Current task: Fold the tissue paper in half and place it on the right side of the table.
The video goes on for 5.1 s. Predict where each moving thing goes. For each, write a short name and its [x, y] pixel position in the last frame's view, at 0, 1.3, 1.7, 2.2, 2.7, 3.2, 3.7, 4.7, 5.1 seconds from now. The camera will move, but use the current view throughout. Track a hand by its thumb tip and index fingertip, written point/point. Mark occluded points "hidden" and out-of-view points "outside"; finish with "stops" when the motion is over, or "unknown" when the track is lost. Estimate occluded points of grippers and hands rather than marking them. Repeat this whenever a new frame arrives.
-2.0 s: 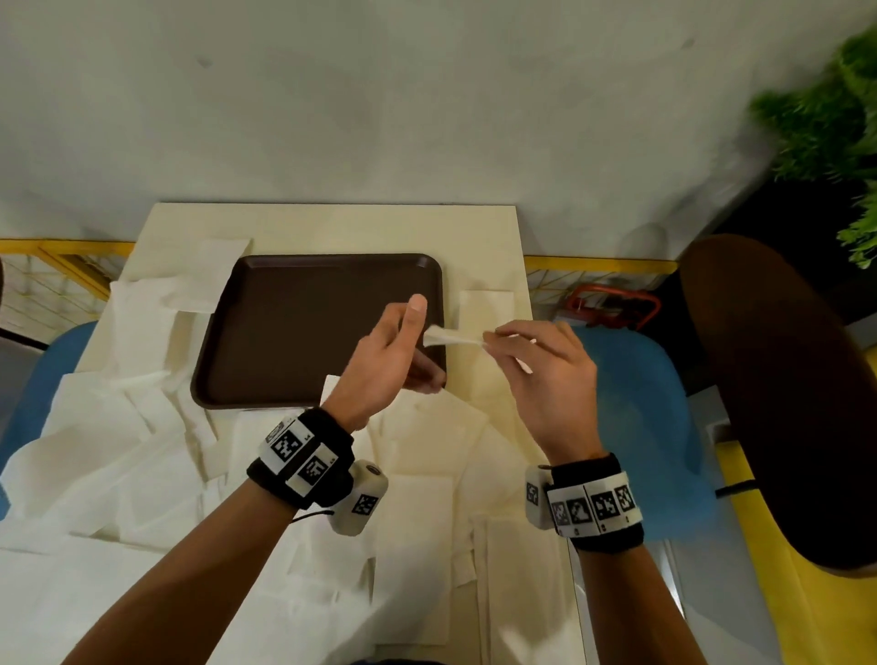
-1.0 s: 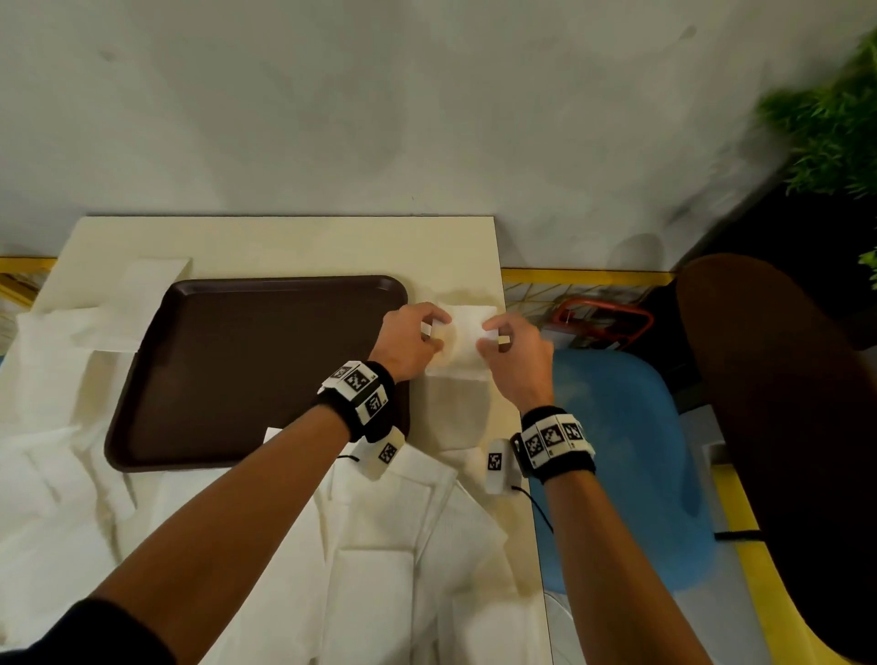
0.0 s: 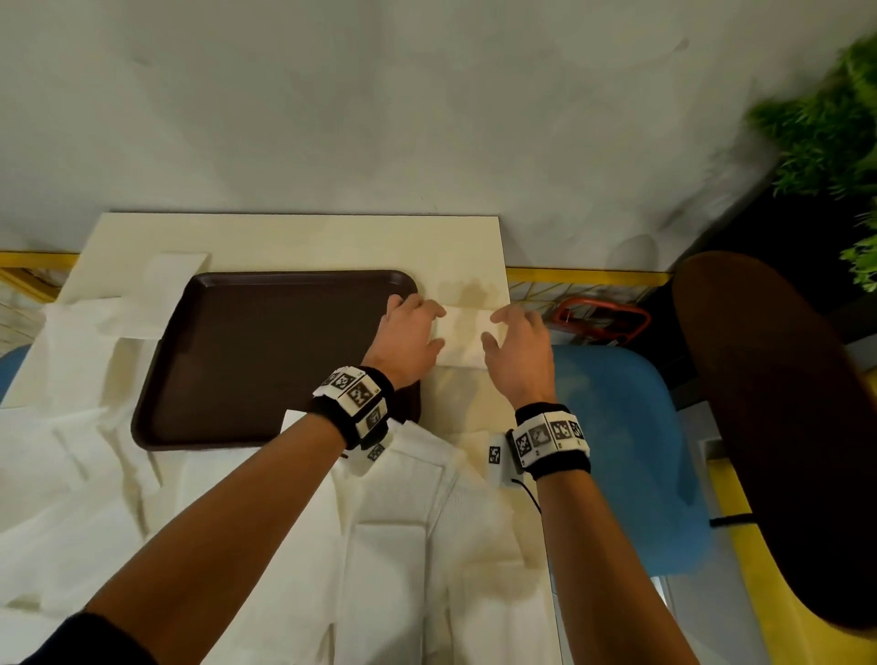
white tissue paper: [382, 598] [395, 571] [378, 515] [373, 462] [379, 501] [359, 469] [365, 471] [384, 503] [379, 509]
left hand: [440, 339]/[441, 311] [356, 556]/[351, 532] [320, 540]/[283, 586] [313, 525]/[291, 465] [306, 512]/[315, 473] [281, 488]/[320, 494] [290, 488]/[327, 501] [337, 490]/[331, 528] [355, 478]/[324, 517]
right hand: [488, 337]/[493, 322] [396, 538]/[400, 549] [396, 499]/[401, 503] [389, 502]/[420, 482] [360, 510]/[357, 498] [329, 511]/[340, 496] [323, 506]/[356, 484] [350, 472]/[361, 471] [362, 460]/[370, 473]

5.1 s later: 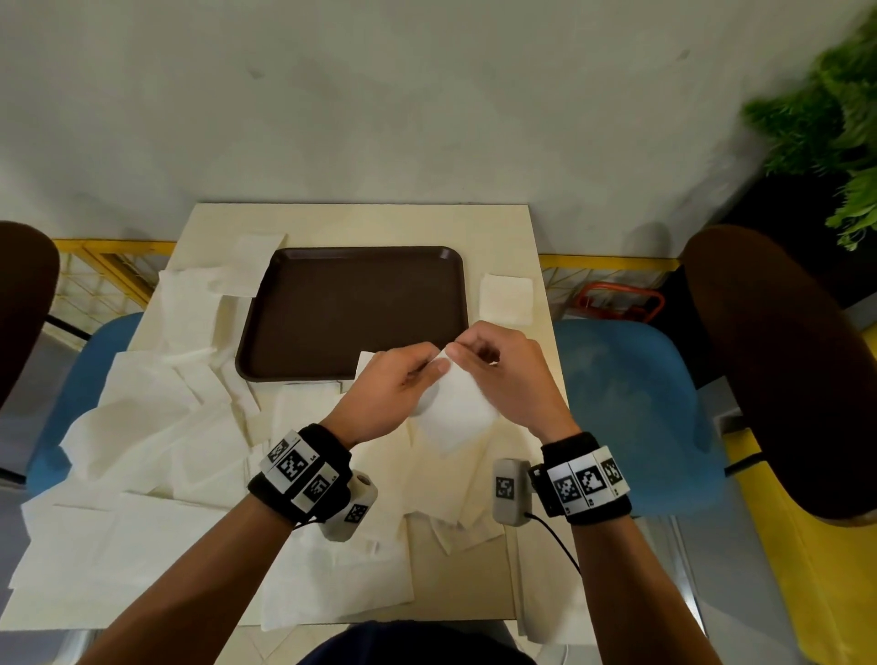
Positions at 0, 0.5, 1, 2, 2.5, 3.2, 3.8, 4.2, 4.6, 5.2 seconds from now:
white tissue paper: [454, 404] [469, 385] [504, 328] [506, 300] stops
white tissue paper: hidden hidden hidden [450, 446] [450, 446] [450, 446] [451, 455] [454, 449] [434, 413] [423, 420]
left hand: [446, 361]/[426, 386] [471, 330]/[459, 358] [495, 285]/[487, 311] [481, 295]/[486, 290] [477, 299]/[483, 282] [426, 390]/[424, 385] [441, 438]/[431, 414] [440, 423]/[436, 426] [403, 387]/[397, 399] [378, 411]/[408, 385]
right hand: [450, 350]/[455, 361] [479, 344]/[485, 352] [516, 315]/[524, 323] [536, 289]/[533, 287] [532, 299]/[527, 281] [480, 383]/[484, 369] [459, 429]/[479, 406] [460, 426]/[479, 409] [461, 416]/[464, 421] [440, 412]/[443, 391]

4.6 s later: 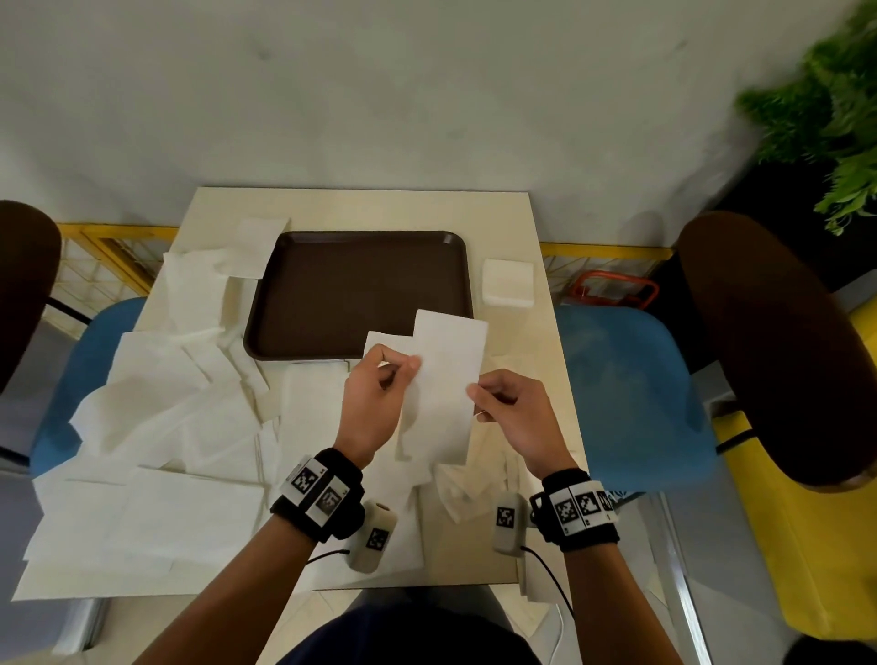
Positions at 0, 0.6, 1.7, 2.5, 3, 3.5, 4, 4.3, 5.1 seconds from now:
white tissue paper: [444, 385] [435, 391] [423, 365] [421, 365] [418, 362] [440, 362] [487, 339] [504, 305] [510, 273]
left hand: [415, 359]/[409, 371] [391, 382]/[421, 357] [406, 370]/[429, 353] [400, 354]/[426, 344] [415, 351]/[416, 345] [431, 333]/[435, 332] [488, 298]/[488, 300] [497, 273]/[495, 276] [502, 239]/[497, 244]
right hand: [471, 388]/[473, 393] [452, 382]/[455, 362] [444, 363]/[454, 375] [442, 371]/[455, 381] [436, 362]/[460, 357] [448, 342]/[451, 340] [494, 301]/[497, 306] [540, 274]/[541, 280] [536, 260]/[537, 265]

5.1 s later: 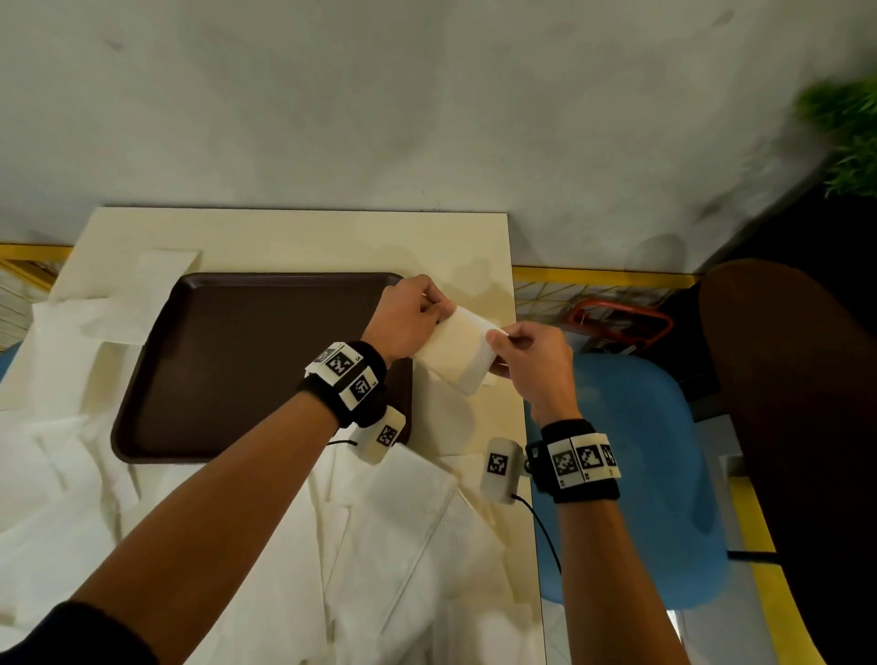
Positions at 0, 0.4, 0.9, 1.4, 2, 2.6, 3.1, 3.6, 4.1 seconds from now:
white tissue paper: [459, 348] [466, 329] [467, 347] stops
white tissue paper: [391, 537] [391, 537] [391, 537] [391, 537] [395, 531] [392, 538] [388, 538] [355, 530] [330, 576]
left hand: [448, 303]/[441, 311] [445, 316]/[434, 304] [435, 346]/[443, 325] [422, 375]/[430, 356] [376, 505]/[374, 466] [374, 486]/[363, 497] [363, 481]/[363, 486] [283, 494]/[291, 496] [298, 613]/[294, 567]
right hand: [494, 334]/[494, 340] [492, 326]/[513, 307] [489, 342]/[492, 335] [482, 372]/[487, 363] [420, 491]/[421, 477] [418, 489]/[423, 468] [410, 482]/[415, 485] [394, 526]/[407, 503] [325, 556]/[318, 555]

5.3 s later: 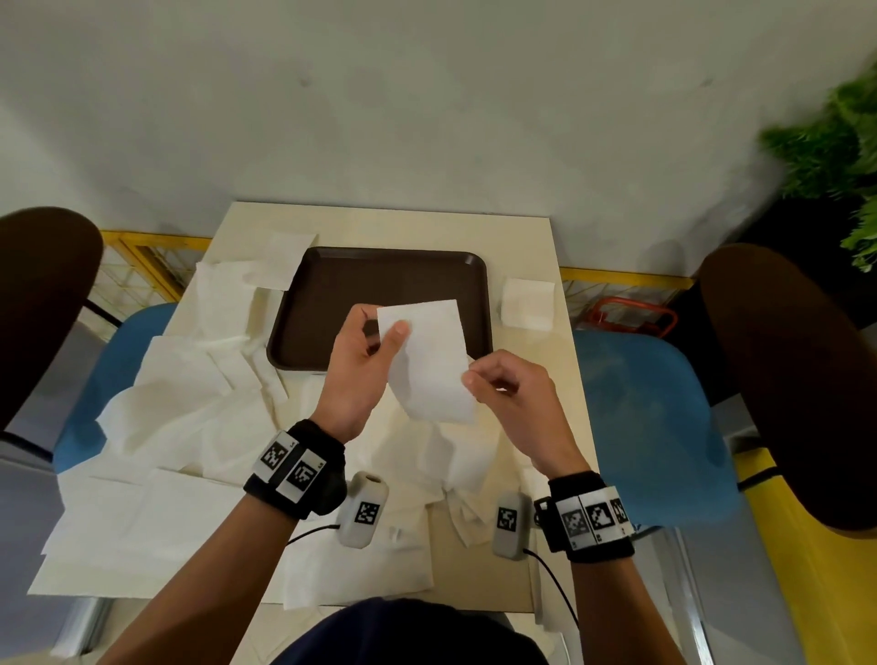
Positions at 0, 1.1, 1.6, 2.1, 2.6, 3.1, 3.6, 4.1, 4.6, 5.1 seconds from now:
white tissue paper: [429, 361] [448, 359] [444, 359] [447, 353] [475, 363] [499, 352] [537, 289] [534, 294] [527, 302] [528, 302]
left hand: [403, 325]/[395, 316] [416, 349]/[442, 349] [411, 344]/[440, 341] [420, 343]/[439, 337] [461, 332]/[466, 336] [504, 313]/[506, 322] [517, 258]/[524, 271] [513, 287]/[511, 275] [507, 308]/[507, 287] [489, 308]/[488, 303]
right hand: [467, 376]/[468, 379] [461, 354]/[470, 336] [448, 358]/[465, 342] [462, 339]/[494, 329] [478, 342]/[481, 337] [510, 320]/[518, 335] [556, 278]/[559, 278] [553, 287]/[559, 286] [544, 304]/[546, 291] [527, 317]/[534, 308]

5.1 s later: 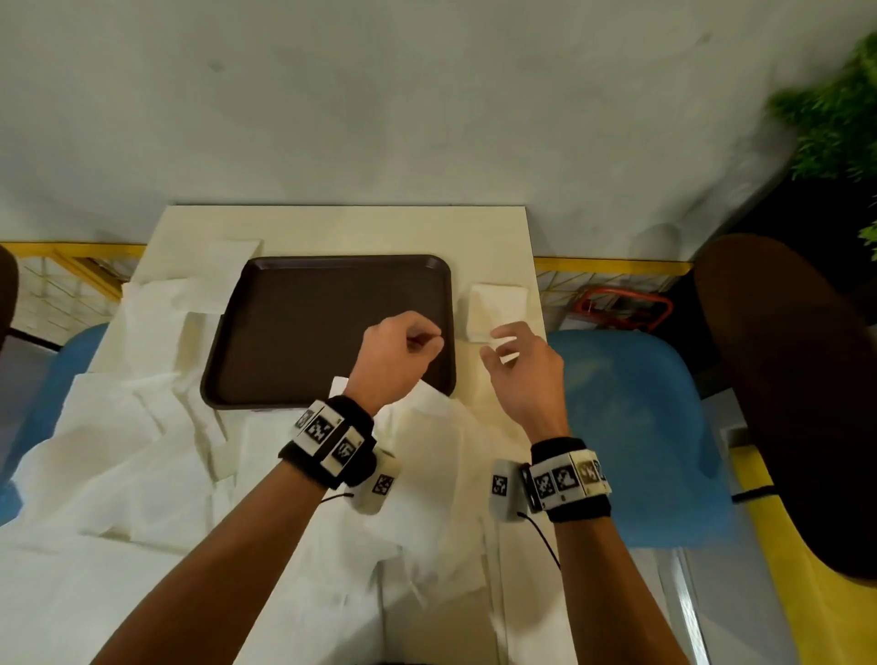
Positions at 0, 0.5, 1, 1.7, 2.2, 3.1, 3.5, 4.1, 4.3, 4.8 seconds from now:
white tissue paper: [421, 480] [429, 488] [399, 482] [335, 416] [269, 437] [274, 444] [290, 432] [306, 452] [324, 448] [400, 369]
left hand: [438, 339]/[438, 332] [394, 463]/[385, 462] [372, 483]/[359, 489] [317, 481]/[308, 424] [204, 441]/[237, 436] [124, 452]/[165, 452] [140, 437]/[151, 439] [245, 432]/[244, 407] [274, 412]/[272, 416] [357, 331]/[356, 342]
right hand: [486, 345]/[494, 334] [449, 460]/[462, 451] [423, 479]/[427, 464] [331, 440]/[306, 445] [274, 443]/[282, 443] [291, 414]/[252, 413] [315, 398]/[282, 419] [259, 430]/[266, 427] [284, 422]/[297, 429] [441, 350]/[444, 355]

